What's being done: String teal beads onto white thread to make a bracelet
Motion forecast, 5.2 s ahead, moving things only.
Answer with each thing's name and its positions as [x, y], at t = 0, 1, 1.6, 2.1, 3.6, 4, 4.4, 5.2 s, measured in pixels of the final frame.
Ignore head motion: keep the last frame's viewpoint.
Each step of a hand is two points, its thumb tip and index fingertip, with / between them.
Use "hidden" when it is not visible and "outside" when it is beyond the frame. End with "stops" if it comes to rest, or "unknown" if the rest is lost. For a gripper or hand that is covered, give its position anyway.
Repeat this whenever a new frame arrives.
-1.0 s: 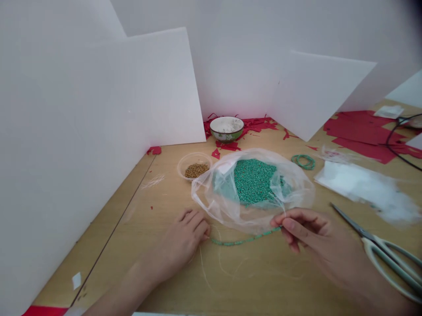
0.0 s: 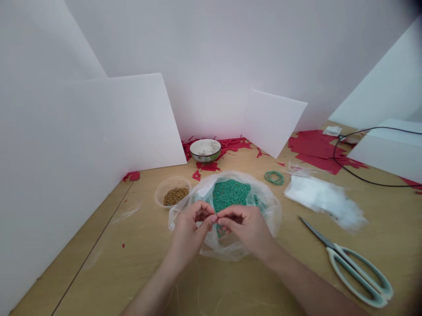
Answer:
strand of teal beads on white thread: [220, 231] [217, 230] [218, 229] [224, 221] [224, 228] [223, 226] [221, 231] [218, 231]
left hand: [218, 216]/[216, 217] [218, 217]/[216, 206] [219, 213]/[219, 217] [225, 210]/[226, 211] [224, 222]/[220, 228] [222, 217]/[223, 224] [223, 219]/[224, 224] [219, 216]/[219, 222]
right hand: [217, 221]/[215, 220] [220, 212]/[217, 215] [220, 216]/[218, 216] [227, 207]/[223, 208] [230, 219]/[222, 219] [225, 219]/[224, 225] [227, 220]/[221, 218] [228, 214]/[225, 212]

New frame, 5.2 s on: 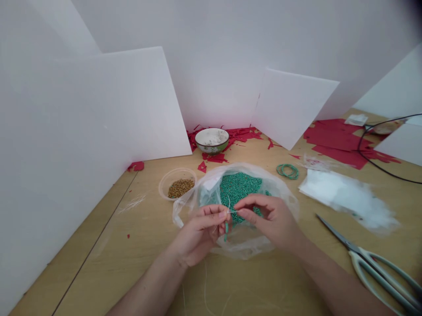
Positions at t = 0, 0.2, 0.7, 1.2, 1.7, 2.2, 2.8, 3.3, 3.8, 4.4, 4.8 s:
strand of teal beads on white thread: [227, 230] [229, 231] [232, 230] [234, 226] [233, 223] [229, 229] [232, 229] [235, 219] [231, 226] [236, 228] [239, 225]
left hand: [229, 214]/[228, 221] [230, 215]/[230, 222] [235, 217]/[233, 226] [233, 214]/[232, 221] [233, 213]/[231, 220] [233, 213]/[232, 221] [235, 215]/[233, 223] [229, 209]/[228, 217] [231, 208]/[229, 215] [237, 215]/[233, 218] [236, 214]/[233, 219]
right hand: [239, 211]/[234, 209] [233, 217]/[228, 208] [236, 219]/[236, 206] [240, 213]/[240, 210] [241, 212]/[236, 216] [235, 218]/[235, 220] [239, 217]/[235, 215] [243, 212]/[240, 210] [242, 210]/[240, 213] [243, 206]/[242, 212] [238, 208]/[245, 207]

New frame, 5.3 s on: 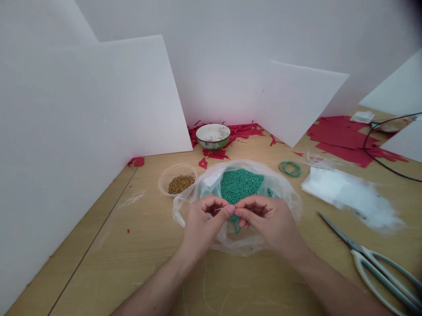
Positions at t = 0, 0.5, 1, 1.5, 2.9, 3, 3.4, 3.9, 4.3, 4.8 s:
strand of teal beads on white thread: [237, 224] [235, 226] [234, 222] [233, 218] [237, 220] [240, 221] [236, 220] [233, 218] [236, 220] [224, 212]
left hand: [235, 206]/[232, 213] [233, 204]/[232, 209] [238, 213]/[236, 210] [234, 204]/[233, 212] [236, 208]/[234, 217] [235, 207]/[234, 217] [233, 209]/[230, 219] [233, 207]/[232, 217] [227, 202]/[224, 209] [209, 190]/[206, 193]
right hand: [233, 210]/[235, 211] [231, 214]/[232, 213] [235, 209]/[234, 208] [239, 208]/[236, 208] [237, 210]/[236, 215] [238, 210]/[236, 216] [243, 212]/[237, 213] [239, 211]/[236, 212] [253, 204]/[253, 211] [250, 202]/[250, 208]

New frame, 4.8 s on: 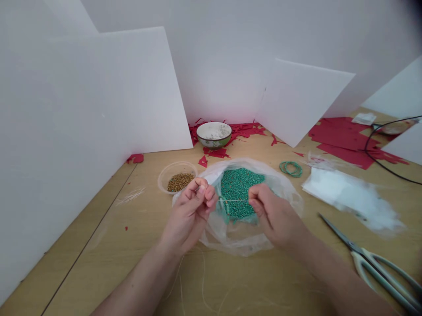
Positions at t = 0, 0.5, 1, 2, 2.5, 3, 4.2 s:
strand of teal beads on white thread: [225, 211] [235, 229] [241, 243] [233, 233] [230, 241] [223, 233] [231, 208]
left hand: [210, 188]/[206, 191] [223, 200]/[225, 206] [230, 202]/[235, 214] [212, 189]/[218, 191] [215, 191]/[226, 193] [217, 190]/[220, 182] [234, 212]/[230, 224]
right hand: [252, 201]/[251, 207] [250, 210]/[274, 232] [253, 199]/[250, 180] [236, 205]/[238, 210] [229, 225]/[234, 228] [238, 208]/[236, 215] [241, 218]/[232, 216]

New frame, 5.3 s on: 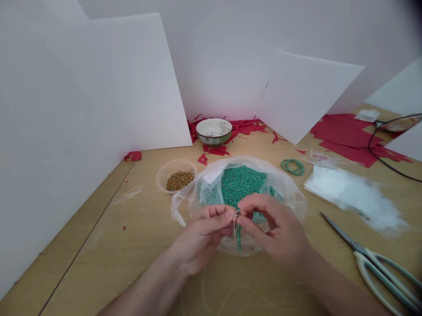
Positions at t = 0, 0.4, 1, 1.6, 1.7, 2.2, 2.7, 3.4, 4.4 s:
strand of teal beads on white thread: [239, 235] [238, 222] [234, 221] [231, 235] [233, 227] [239, 215] [238, 218] [241, 196] [232, 239]
left hand: [237, 213]/[240, 221] [237, 212]/[230, 225] [237, 208]/[232, 221] [239, 209]/[235, 221] [239, 208]/[234, 221] [239, 209]/[235, 221] [240, 213]/[239, 220] [213, 186]/[210, 196] [235, 201]/[241, 212]
right hand: [242, 220]/[239, 209] [249, 225]/[250, 223] [244, 217]/[239, 220] [238, 222]/[240, 227] [240, 218]/[241, 223] [247, 215]/[245, 219] [245, 216]/[238, 221] [273, 182]/[272, 187] [230, 215]/[228, 212]

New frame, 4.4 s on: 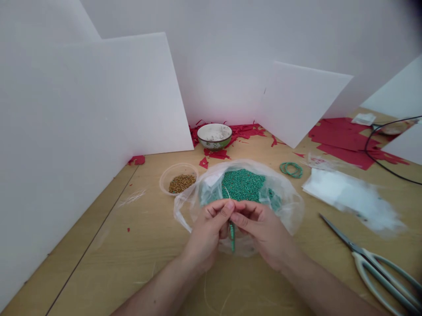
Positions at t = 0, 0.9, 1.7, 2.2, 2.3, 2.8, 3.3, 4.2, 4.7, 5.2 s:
strand of teal beads on white thread: [232, 237] [242, 225] [230, 225] [232, 220] [231, 220] [237, 219] [236, 219] [233, 226] [238, 224] [235, 216]
left hand: [234, 201]/[241, 212] [240, 215]/[237, 230] [207, 187]/[214, 188] [234, 210]/[234, 213] [232, 209]/[232, 213] [238, 210]/[233, 219] [233, 212]/[234, 217] [235, 211]/[235, 219] [236, 212]/[236, 220] [236, 216]/[235, 224]
right hand: [230, 215]/[228, 212] [242, 212]/[244, 207] [239, 206]/[237, 210] [240, 208]/[236, 215] [238, 208]/[238, 210] [244, 214]/[241, 212] [244, 215]/[238, 217] [239, 221]/[238, 223] [241, 220]/[232, 213] [246, 221]/[232, 224]

